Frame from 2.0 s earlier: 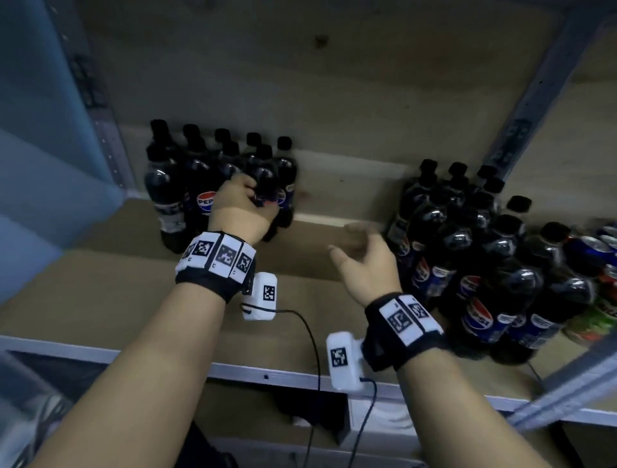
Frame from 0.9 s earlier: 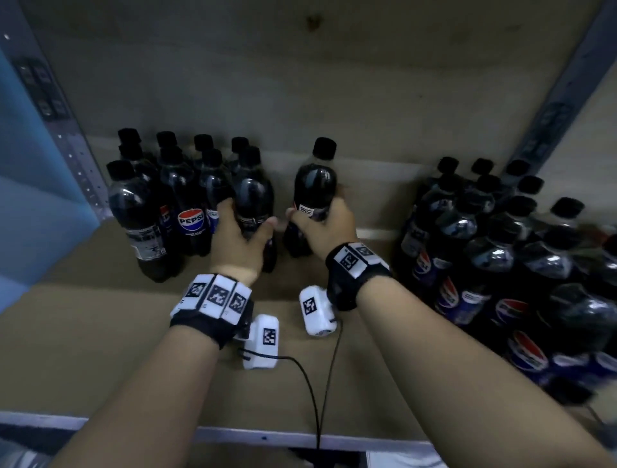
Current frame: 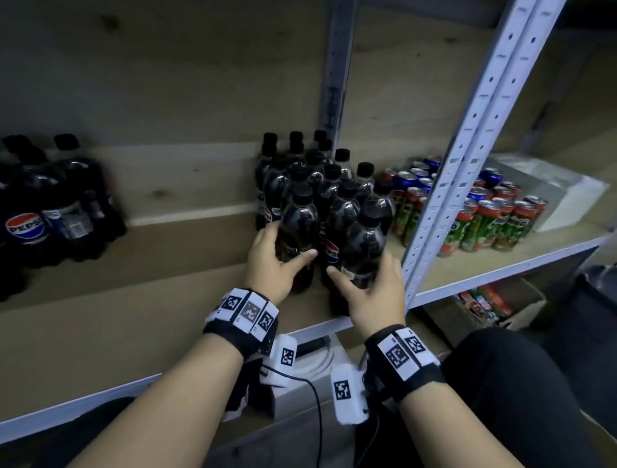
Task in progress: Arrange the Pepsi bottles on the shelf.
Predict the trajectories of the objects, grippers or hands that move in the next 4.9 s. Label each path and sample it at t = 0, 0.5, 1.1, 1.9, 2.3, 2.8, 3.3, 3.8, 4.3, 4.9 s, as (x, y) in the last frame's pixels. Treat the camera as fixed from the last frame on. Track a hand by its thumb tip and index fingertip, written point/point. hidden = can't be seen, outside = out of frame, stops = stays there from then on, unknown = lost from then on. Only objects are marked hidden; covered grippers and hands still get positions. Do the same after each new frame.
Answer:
Pepsi bottle: (299, 236) (303, 229) (299, 223) stops
Pepsi bottle: (360, 259) (321, 256) (314, 252) stops
Pepsi bottle: outside outside outside outside (80, 216) (162, 190) (197, 192) (210, 189) (236, 187) (230, 191)
Pepsi bottle: (66, 210) (66, 210) (66, 210) (61, 198) (165, 183) (219, 170) (217, 175) (223, 170) (249, 164) (234, 163)
left hand: (314, 250)/(292, 224) (301, 263)/(290, 232) (191, 276)/(173, 255) outside (101, 230)/(77, 211) (179, 206)/(163, 194) (211, 210)/(192, 200) (229, 211)/(215, 196) (251, 209)/(233, 192) (245, 212)/(237, 198)
right hand: (331, 269)/(360, 251) (299, 272)/(330, 243) (264, 293)/(286, 256) (36, 214)/(84, 187) (149, 198)/(176, 182) (201, 180)/(235, 171) (208, 250)/(235, 237) (222, 271)/(231, 267) (220, 285)/(230, 274) (226, 280)/(233, 267)

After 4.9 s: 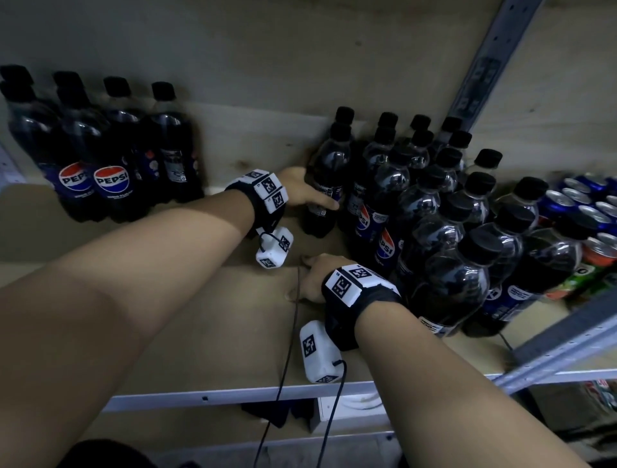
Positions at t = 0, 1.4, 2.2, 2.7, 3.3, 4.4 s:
Pepsi bottle: (327, 180) (326, 166) (326, 166) (326, 166) (326, 166) hidden
Pepsi bottle: (102, 159) (107, 152) (292, 199) (337, 193) (329, 213) hidden
Pepsi bottle: (174, 145) (180, 147) (334, 220) (354, 224) (340, 243) hidden
left hand: (337, 208)/(328, 188) (133, 158)/(90, 159) (305, 211)/(297, 185) (326, 219)/(328, 194) (234, 261)/(211, 219) (77, 151)/(36, 142)
right hand: (300, 285)/(308, 268) (165, 158)/(196, 144) (306, 223)/(342, 203) (321, 227)/(372, 212) (275, 316)/(321, 271) (113, 154)/(151, 137)

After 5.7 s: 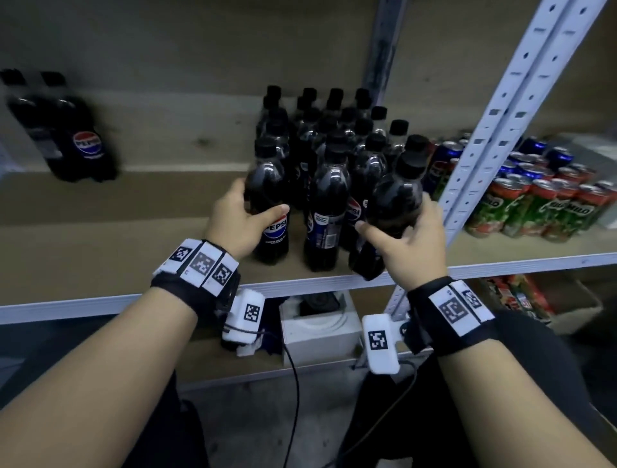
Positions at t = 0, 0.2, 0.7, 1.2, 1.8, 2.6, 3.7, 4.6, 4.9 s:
Pepsi bottle: (268, 201) (271, 199) (282, 198) stops
Pepsi bottle: (390, 214) (380, 218) (369, 208) stops
Pepsi bottle: (40, 127) (40, 127) (40, 127) (40, 127) (40, 127) (40, 127) (12, 128) outside outside
Pepsi bottle: (79, 128) (79, 128) (79, 128) (79, 128) (79, 128) (79, 128) (65, 131) (31, 129) (31, 128)
left hand: (284, 205)/(264, 185) (284, 208)/(259, 186) (291, 212)/(270, 191) (269, 223)/(250, 205) (102, 209)/(83, 161) (33, 134)/outside (42, 142)/(14, 133) (15, 137)/outside (21, 139)/outside
right hand: (359, 221)/(391, 195) (352, 225)/(380, 199) (354, 228)/(388, 193) (369, 276)/(393, 244) (153, 208)/(189, 156) (68, 139)/(93, 123) (67, 158)/(83, 134) (36, 155)/(49, 131) (33, 152)/(50, 127)

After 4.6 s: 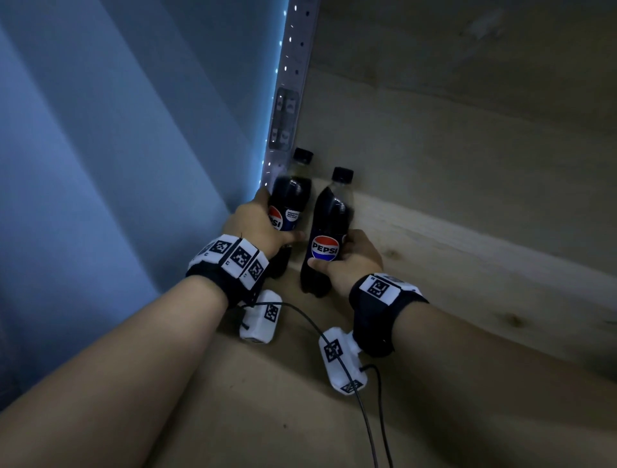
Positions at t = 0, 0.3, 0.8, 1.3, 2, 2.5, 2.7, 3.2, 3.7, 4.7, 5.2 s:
left hand: (304, 234)/(275, 200) (307, 237)/(283, 210) (286, 256)/(282, 217) (289, 242)/(274, 213) (287, 241)/(278, 225) (291, 255)/(274, 240) (305, 277)/(279, 256) unknown
right hand: (309, 259)/(336, 238) (310, 256)/(338, 234) (313, 239)/(341, 220) (314, 252)/(340, 237) (307, 247)/(334, 235) (310, 268)/(339, 248) unknown

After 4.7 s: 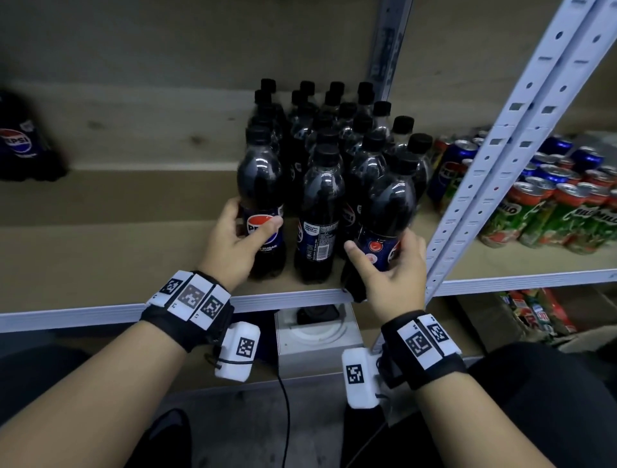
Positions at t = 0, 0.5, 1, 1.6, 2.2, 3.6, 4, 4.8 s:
Pepsi bottle: (261, 203) (209, 203) outside outside outside outside outside outside
Pepsi bottle: (383, 227) (348, 236) (50, 66) outside outside outside stops
left hand: (278, 220)/(265, 200) (236, 208)/(225, 195) outside outside outside outside outside (288, 247)/(274, 218)
right hand: (349, 244)/(377, 229) (332, 268)/(345, 212) outside/(49, 33) outside outside outside outside/(39, 170) (355, 222)/(377, 208)

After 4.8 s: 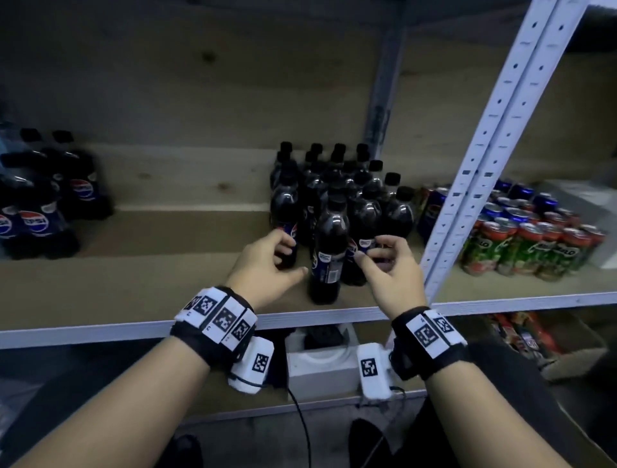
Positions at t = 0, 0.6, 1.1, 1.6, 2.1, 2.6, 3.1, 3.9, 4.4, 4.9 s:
Pepsi bottle: (330, 249) (329, 242) (328, 244) (332, 251) (276, 231) (56, 161) (14, 228) outside outside outside
Pepsi bottle: (284, 220) (286, 216) (280, 216) (247, 225) (141, 228) outside outside outside outside outside
left hand: (308, 271)/(296, 248) (296, 230)/(271, 217) (298, 224)/(275, 221) (251, 228)/(248, 215) (183, 238)/(165, 227) (0, 228)/outside outside outside outside outside
right hand: (358, 251)/(374, 241) (309, 269)/(339, 248) (313, 267)/(336, 244) (328, 273)/(328, 238) (247, 244)/(267, 237) (24, 195)/(49, 168) outside/(1, 224) outside/(1, 250) outside outside

